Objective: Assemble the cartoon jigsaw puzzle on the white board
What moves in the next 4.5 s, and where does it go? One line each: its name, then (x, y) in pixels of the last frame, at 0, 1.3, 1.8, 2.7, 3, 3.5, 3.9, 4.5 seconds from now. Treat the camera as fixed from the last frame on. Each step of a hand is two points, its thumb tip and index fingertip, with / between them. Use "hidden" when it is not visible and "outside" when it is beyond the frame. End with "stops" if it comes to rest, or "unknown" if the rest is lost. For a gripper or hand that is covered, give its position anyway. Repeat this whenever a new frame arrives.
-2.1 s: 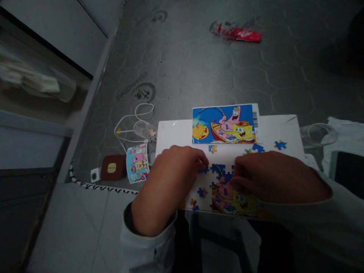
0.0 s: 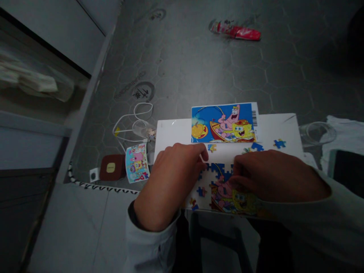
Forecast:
blue jigsaw piece: (206, 166) (227, 172) (226, 173) (226, 175) (226, 176) (227, 175) (209, 160) (197, 159)
left hand: (196, 162)/(202, 162) (221, 163)/(223, 164) (211, 154)/(214, 154) (218, 165)/(222, 168) (218, 164)/(223, 167) (216, 163)/(222, 166) (197, 157)/(202, 159) (186, 152)/(190, 149)

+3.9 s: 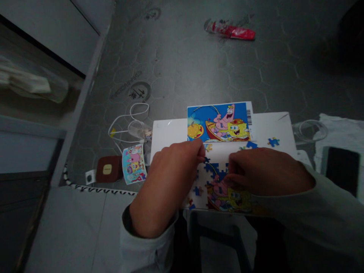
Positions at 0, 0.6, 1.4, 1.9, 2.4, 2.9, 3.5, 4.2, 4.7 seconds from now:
blue jigsaw piece: (205, 160) (194, 158) stops
blue jigsaw piece with thin line: hidden hidden hidden (178, 170) (184, 165) (199, 164) (202, 169) stops
left hand: (193, 157)/(198, 159) (182, 152)/(186, 149) (176, 162)/(177, 161) (171, 175)/(177, 168) (175, 165)/(178, 164) (193, 160)/(194, 165) (197, 164)/(194, 168) (197, 169)/(196, 169) (199, 163)/(199, 162)

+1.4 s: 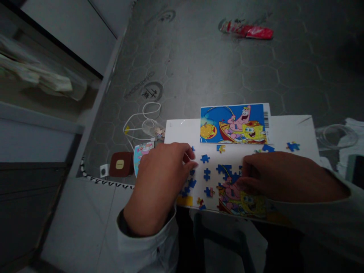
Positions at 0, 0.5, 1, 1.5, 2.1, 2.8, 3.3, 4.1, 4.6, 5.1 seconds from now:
blue jigsaw piece with thin line: hidden (189, 169) (195, 164) (211, 164) (214, 170) (216, 169) (216, 169) (217, 170) (215, 168) hidden
left hand: (188, 162)/(189, 160) (182, 174)/(188, 167) (186, 164)/(189, 163) (205, 160)/(205, 165) (208, 164)/(205, 168) (208, 170)/(207, 169) (211, 163)/(210, 162) (211, 162)/(208, 165) (210, 171)/(212, 161) (210, 170)/(210, 168)

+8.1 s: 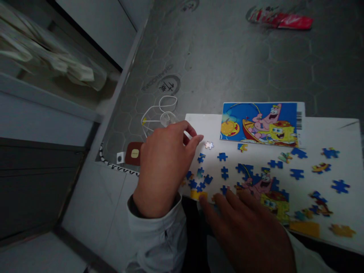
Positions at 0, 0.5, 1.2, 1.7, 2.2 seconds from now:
right hand: (213, 207)/(204, 204) (220, 198)/(208, 188) (224, 180)/(218, 191) (222, 175)/(216, 189) (291, 192)/(280, 192)

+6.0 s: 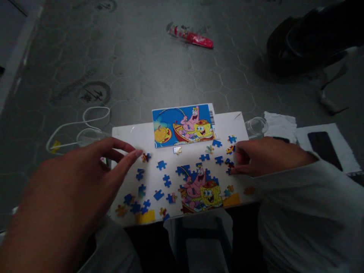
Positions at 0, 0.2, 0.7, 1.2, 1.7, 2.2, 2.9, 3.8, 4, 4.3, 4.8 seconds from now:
blue and dark red jigsaw piece: (231, 165) (230, 162) (223, 158) (222, 158) (222, 158) (222, 158) hidden hidden hidden hidden hidden
yellow, red and blue jigsaw piece: (230, 150) (230, 150) (230, 150) (230, 150) (231, 151) hidden hidden hidden (176, 190) (176, 190) hidden
left hand: (134, 152)/(122, 154) (135, 151)/(126, 153) (135, 152)/(127, 155) (134, 151)/(130, 154) (134, 152)/(130, 154) (132, 151)/(128, 158) (170, 176)/(169, 178) (171, 183)/(178, 186) (171, 183)/(177, 186) (168, 182)/(177, 185) (171, 181)/(172, 185)
right hand: (233, 168)/(241, 165) (232, 168)/(239, 167) (234, 169)/(229, 167) (233, 168)/(236, 170) (234, 169)/(231, 162) (237, 169)/(235, 166) (197, 175)/(200, 182) (198, 183)/(205, 180) (199, 181)/(204, 176) (199, 180)/(205, 174) (197, 180)/(200, 175)

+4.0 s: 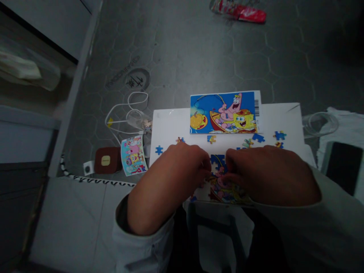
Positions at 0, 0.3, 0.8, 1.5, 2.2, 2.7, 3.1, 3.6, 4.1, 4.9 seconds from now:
left hand: (201, 169)/(206, 174) (198, 167)/(206, 173) (200, 167)/(200, 171) (202, 163)/(203, 169) (189, 162)/(193, 161) (187, 159)/(188, 159) (188, 155)/(186, 159) (188, 155)/(183, 160) (183, 152)/(181, 158) (174, 143)/(170, 148)
right hand: (229, 173)/(235, 170) (229, 173)/(236, 169) (227, 173)/(231, 168) (229, 172)/(235, 167) (228, 173)/(236, 170) (227, 173)/(237, 171) (226, 172)/(234, 171) (234, 177)/(242, 178) (231, 173)/(236, 175) (232, 171)/(239, 173)

